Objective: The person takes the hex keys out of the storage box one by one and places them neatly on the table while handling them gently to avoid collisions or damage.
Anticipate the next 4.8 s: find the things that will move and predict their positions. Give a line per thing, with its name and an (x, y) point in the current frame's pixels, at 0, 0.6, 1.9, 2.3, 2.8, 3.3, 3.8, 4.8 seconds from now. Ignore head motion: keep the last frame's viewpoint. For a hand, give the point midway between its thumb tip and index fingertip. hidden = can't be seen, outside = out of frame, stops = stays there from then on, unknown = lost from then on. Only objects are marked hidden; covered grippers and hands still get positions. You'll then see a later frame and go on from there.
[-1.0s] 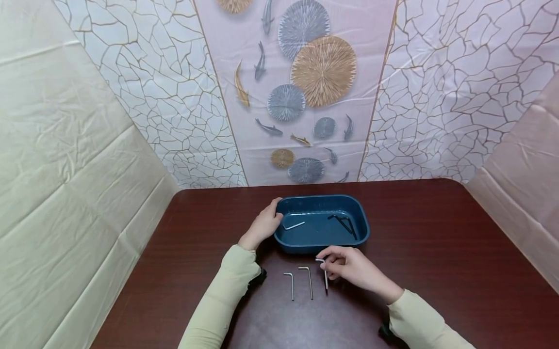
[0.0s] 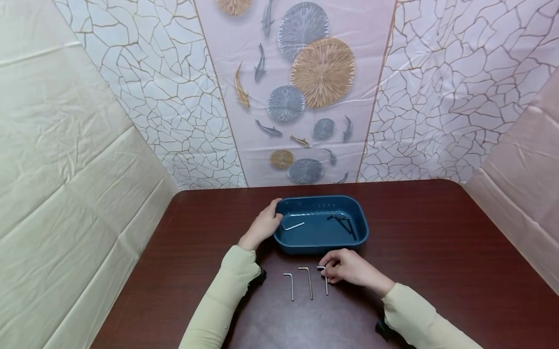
right hand: (327, 269) (327, 269) (329, 266) (336, 264) (339, 253) (339, 234) (339, 219) (334, 216)

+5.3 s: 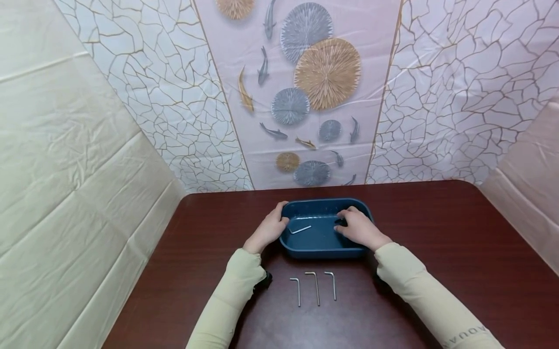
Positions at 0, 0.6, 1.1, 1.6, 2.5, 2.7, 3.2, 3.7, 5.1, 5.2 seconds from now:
black hex key: hidden hidden (338, 233) (336, 237) (335, 239) (335, 238) (333, 233) (334, 231) (349, 236) (350, 240)
right hand: (341, 220) (340, 224) (340, 232) (340, 237) (339, 236) (339, 234) (337, 231) (335, 222) (356, 223) (356, 226)

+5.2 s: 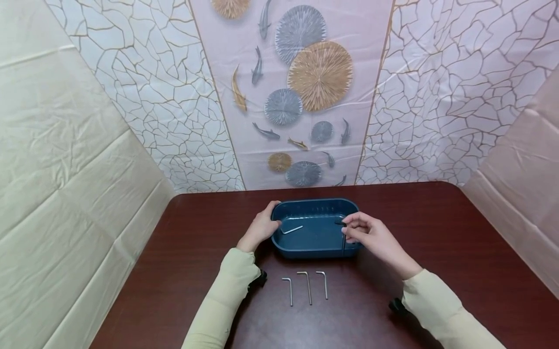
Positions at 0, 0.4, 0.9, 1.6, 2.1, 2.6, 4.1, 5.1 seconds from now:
black hex key: (344, 238) (342, 249) (338, 266) (340, 274) (342, 282) stops
right hand: (348, 226) (345, 239) (340, 253) (342, 259) (343, 265) stops

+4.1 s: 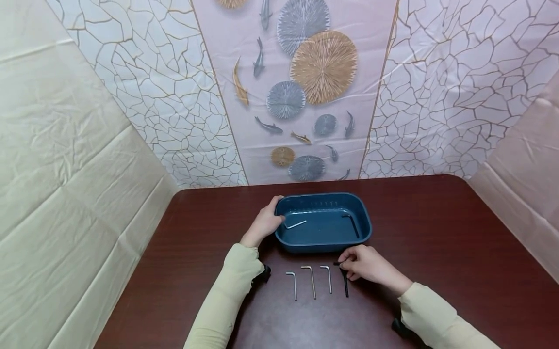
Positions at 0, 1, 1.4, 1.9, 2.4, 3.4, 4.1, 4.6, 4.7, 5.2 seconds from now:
black hex key: (354, 224) (354, 224) (354, 224) (354, 224) (354, 224) hidden hidden hidden hidden (339, 219)
right hand: (345, 264) (346, 264) (346, 266) (346, 264) (349, 256) (343, 222) (343, 215) (342, 217) stops

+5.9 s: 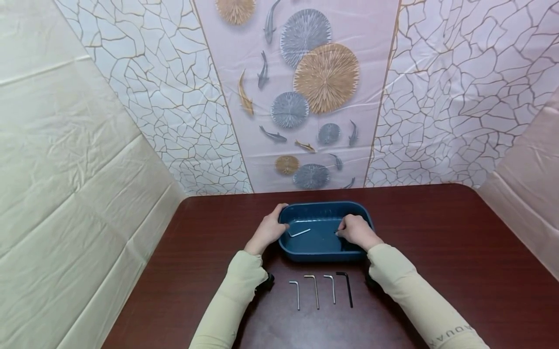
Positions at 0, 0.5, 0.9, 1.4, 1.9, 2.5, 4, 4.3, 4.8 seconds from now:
black hex key: (339, 234) (338, 236) (337, 238) (335, 238) (335, 239) (335, 226) (381, 251) (380, 261) (376, 274)
right hand: (342, 235) (343, 237) (344, 239) (337, 236) (335, 229) (337, 215) (381, 235) (380, 246) (375, 260)

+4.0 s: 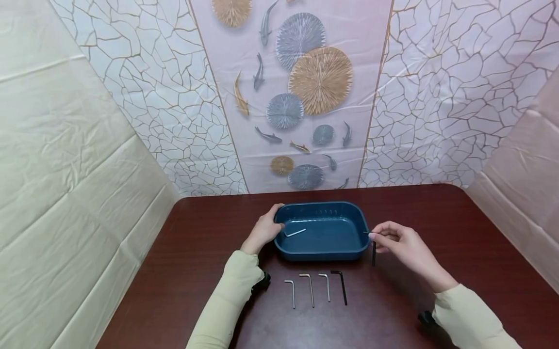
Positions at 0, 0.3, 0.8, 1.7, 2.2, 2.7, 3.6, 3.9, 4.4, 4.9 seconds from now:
black hex key: (374, 249) (374, 258) (370, 272) (372, 283) stops
right hand: (374, 234) (373, 244) (369, 258) (371, 268) (369, 268) (370, 267) (369, 265) (374, 258) (376, 229) (357, 215)

